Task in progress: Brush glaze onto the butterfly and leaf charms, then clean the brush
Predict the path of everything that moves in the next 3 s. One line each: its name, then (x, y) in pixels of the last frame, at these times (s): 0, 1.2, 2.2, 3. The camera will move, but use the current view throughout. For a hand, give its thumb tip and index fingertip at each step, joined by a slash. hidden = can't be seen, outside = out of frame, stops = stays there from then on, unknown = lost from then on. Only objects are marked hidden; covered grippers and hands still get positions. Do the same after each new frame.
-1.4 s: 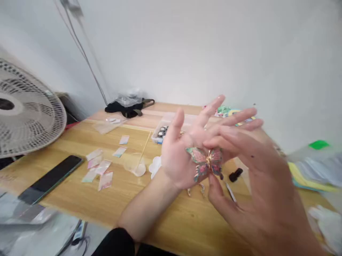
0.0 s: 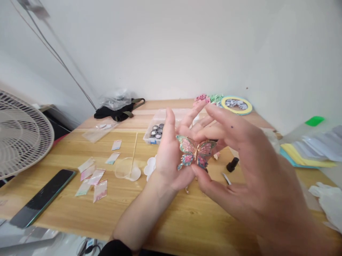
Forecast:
left hand: (171, 105)/(207, 96) (177, 108)/(212, 103) (170, 113)/(201, 103) (166, 116)/(196, 105)
right hand: (199, 161)/(202, 108) (197, 162)/(190, 137) (193, 158)/(191, 134) (201, 162)/(187, 134)

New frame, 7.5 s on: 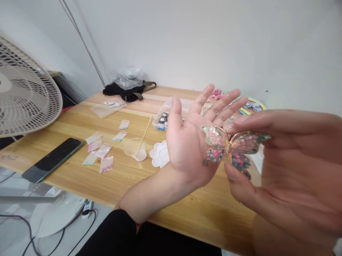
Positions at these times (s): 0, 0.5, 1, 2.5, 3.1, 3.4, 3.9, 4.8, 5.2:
pink and green butterfly charm: (230, 149) (227, 146) (223, 143) (210, 158) (198, 154) (198, 155) (198, 155) (192, 147) (192, 146)
left hand: (171, 95)/(218, 83) (174, 94)/(217, 77) (177, 100)/(210, 91) (147, 134)/(166, 135) (151, 141)/(168, 140) (148, 141)/(167, 140) (150, 141)/(168, 141) (155, 143)/(169, 142) (153, 143)/(169, 142)

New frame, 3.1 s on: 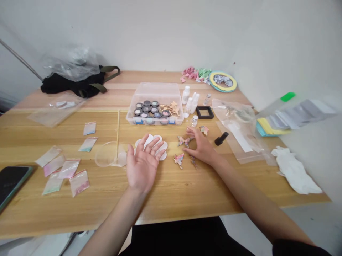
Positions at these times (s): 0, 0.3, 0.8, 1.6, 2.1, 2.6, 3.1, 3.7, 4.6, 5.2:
pink and green butterfly charm: (184, 142) (184, 142) (184, 142) (177, 135) stops
left hand: (128, 142)/(149, 135) (125, 143)/(148, 136) (126, 143)/(149, 136) (133, 144)/(151, 137) (131, 145)/(150, 137) (135, 143)/(152, 138) (135, 143)/(152, 138) (154, 146)/(161, 146) (148, 147)/(158, 145) (150, 146)/(160, 145)
right hand: (183, 148)/(184, 127) (184, 149)/(185, 128) (191, 148)/(190, 129) (183, 138)/(179, 123) (184, 138)/(182, 122) (189, 142)/(186, 129) (186, 140)/(184, 126) (190, 145)/(187, 135) (185, 140)/(185, 127) (182, 137)/(177, 121)

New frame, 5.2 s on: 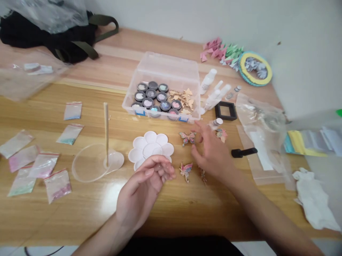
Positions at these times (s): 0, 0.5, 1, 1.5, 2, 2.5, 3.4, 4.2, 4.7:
pink and blue winged fairy charm: (186, 171) (186, 171) (186, 171) (186, 171) (186, 171) (186, 171) (186, 171) (194, 194) (194, 196)
left hand: (155, 167)/(169, 164) (152, 168)/(165, 165) (152, 168)/(166, 165) (157, 171)/(167, 165) (145, 161)/(158, 162) (126, 158)/(145, 163) (147, 172)/(164, 170) (195, 205)/(203, 194) (193, 207)/(206, 199)
right hand: (195, 145)/(192, 122) (192, 146)/(186, 120) (198, 152)/(200, 130) (214, 161)/(210, 145) (218, 169)/(211, 152) (210, 181)/(207, 156) (191, 183)/(191, 160) (195, 216)/(221, 204) (193, 220)/(220, 209)

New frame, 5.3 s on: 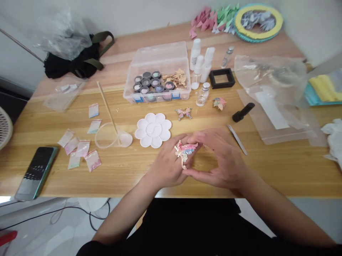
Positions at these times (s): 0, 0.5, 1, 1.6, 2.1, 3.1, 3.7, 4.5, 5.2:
left hand: (192, 164)/(203, 151) (190, 162)/(205, 148) (190, 160)/(206, 141) (192, 159)/(198, 146) (193, 159)/(199, 147) (192, 160)/(202, 144) (192, 162)/(206, 141) (192, 161)/(206, 146) (195, 164)/(210, 148)
right hand: (184, 166)/(185, 133) (185, 165)/(186, 133) (203, 174)/(232, 129) (192, 184)/(207, 142) (190, 184)/(206, 145) (192, 178)/(211, 134) (199, 173)/(220, 130) (244, 127)/(227, 101) (192, 170)/(201, 129)

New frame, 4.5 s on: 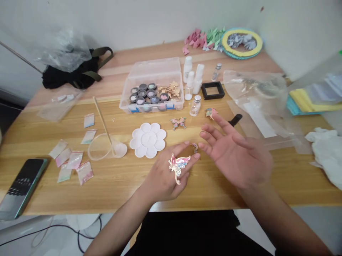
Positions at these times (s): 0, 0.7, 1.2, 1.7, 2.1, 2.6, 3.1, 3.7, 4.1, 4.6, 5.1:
pink and blue winged fairy charm: (178, 166) (180, 165) (180, 164) (186, 145) (180, 141) (161, 122) stops
white flower-shaped palette: (148, 139) (148, 139) (148, 139) (148, 139) (147, 146) (136, 172) (136, 172) (151, 171) (148, 164) (147, 164) (140, 167)
left hand: (186, 171)/(199, 157) (189, 174)/(202, 159) (187, 174)/(198, 164) (156, 144)/(159, 138) (147, 150)/(149, 144) (129, 185)/(137, 176) (125, 187)/(132, 180) (152, 174)/(151, 167) (122, 180)/(129, 181) (113, 178)/(120, 172) (119, 188)/(126, 176)
right hand: (231, 139)/(214, 115) (185, 182)/(189, 143) (180, 180)/(179, 150) (184, 154)/(185, 125) (179, 153)/(180, 123) (159, 130)/(154, 109) (167, 132)/(159, 113) (221, 151)/(211, 145) (218, 150)/(209, 146) (168, 172)/(166, 152) (197, 181)/(188, 163)

